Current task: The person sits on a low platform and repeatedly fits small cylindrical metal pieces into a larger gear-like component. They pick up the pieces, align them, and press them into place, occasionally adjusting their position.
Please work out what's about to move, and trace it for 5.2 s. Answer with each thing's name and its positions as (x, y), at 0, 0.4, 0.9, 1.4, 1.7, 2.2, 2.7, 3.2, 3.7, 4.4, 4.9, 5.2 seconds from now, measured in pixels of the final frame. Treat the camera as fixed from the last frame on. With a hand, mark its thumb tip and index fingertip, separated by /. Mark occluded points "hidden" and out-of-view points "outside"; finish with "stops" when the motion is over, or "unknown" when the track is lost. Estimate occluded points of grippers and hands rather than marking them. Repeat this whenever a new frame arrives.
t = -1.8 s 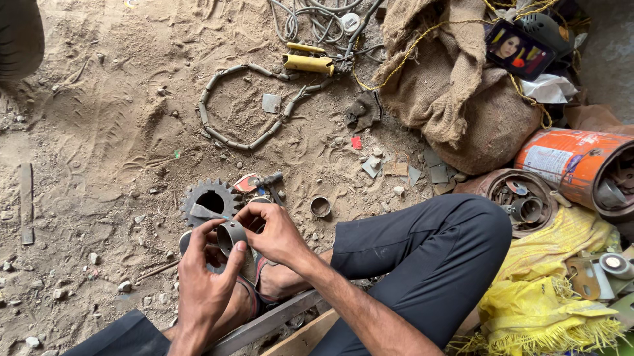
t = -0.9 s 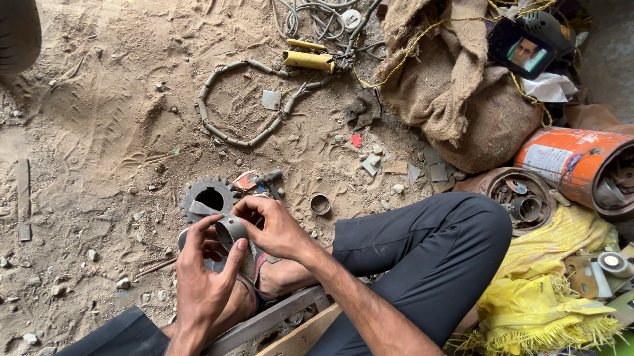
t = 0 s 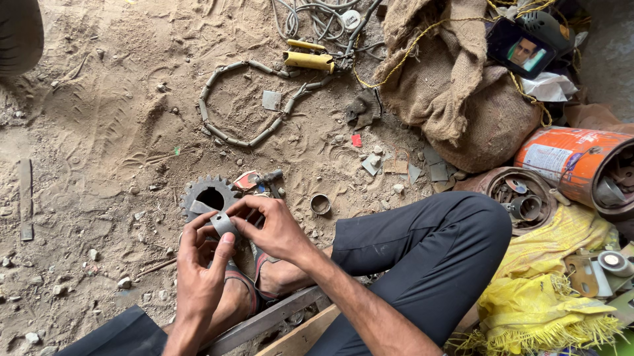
grey metal bushing with hole: (222, 225) (232, 230) (229, 230) (212, 237) (212, 237) (213, 235) (209, 238) (219, 232) (230, 231) (227, 230) (218, 231) (217, 231)
left hand: (231, 238)/(215, 213) (246, 247)/(222, 218) (242, 247)/(222, 219) (197, 242)/(214, 214) (198, 242)/(216, 216) (209, 245)/(214, 214) (199, 243)/(213, 217) (220, 244)/(216, 215) (243, 246)/(220, 219) (234, 243)/(222, 218) (213, 234)/(219, 217) (213, 242)/(218, 214)
right hand: (230, 221)/(230, 213) (237, 222)/(237, 214) (235, 222)/(237, 215) (233, 229)/(230, 222) (229, 231)/(231, 226) (225, 230)/(230, 224) (229, 232)/(228, 229) (230, 226)/(228, 220) (233, 223)/(237, 214) (233, 221)/(232, 211) (229, 227)/(232, 221) (228, 230)/(233, 223)

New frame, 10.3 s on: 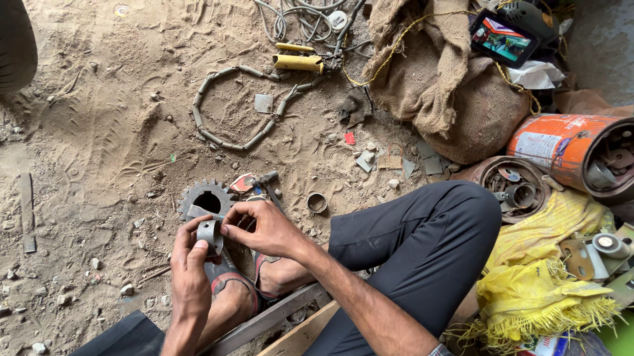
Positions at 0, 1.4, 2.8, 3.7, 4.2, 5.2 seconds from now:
grey metal bushing with hole: (209, 236) (226, 231) (224, 233) (224, 234) (214, 237) (218, 241)
left hand: (202, 242)/(209, 218) (234, 248)/(218, 219) (234, 248)/(216, 219) (234, 249)/(217, 220) (206, 238)/(214, 221) (198, 235)/(210, 225)
right hand: (223, 230)/(226, 229) (229, 226)/(233, 222) (228, 226)/(230, 218) (228, 223)/(228, 215) (224, 227)/(223, 221) (223, 230)/(223, 220)

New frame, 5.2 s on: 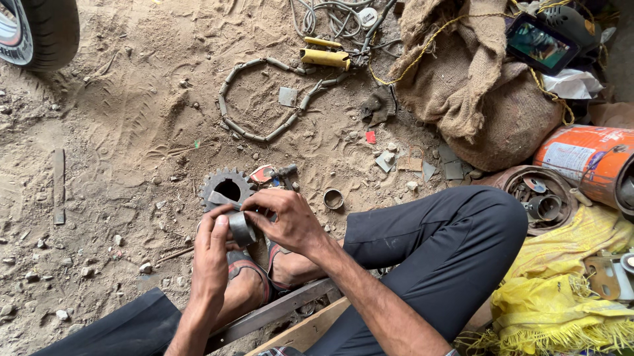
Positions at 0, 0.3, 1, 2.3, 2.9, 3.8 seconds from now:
grey metal bushing with hole: (240, 226) (238, 221) (239, 222) (239, 230) (237, 225) (199, 228)
left hand: (221, 219)/(233, 210) (242, 227)/(236, 205) (236, 226)/(236, 207) (235, 222)/(240, 221) (240, 236)/(235, 220) (179, 221)/(193, 214)
right hand: (246, 216)/(246, 207) (247, 214)/(249, 204) (249, 213)/(248, 206) (249, 217)/(247, 208) (243, 219)/(242, 209) (254, 239)/(255, 198)

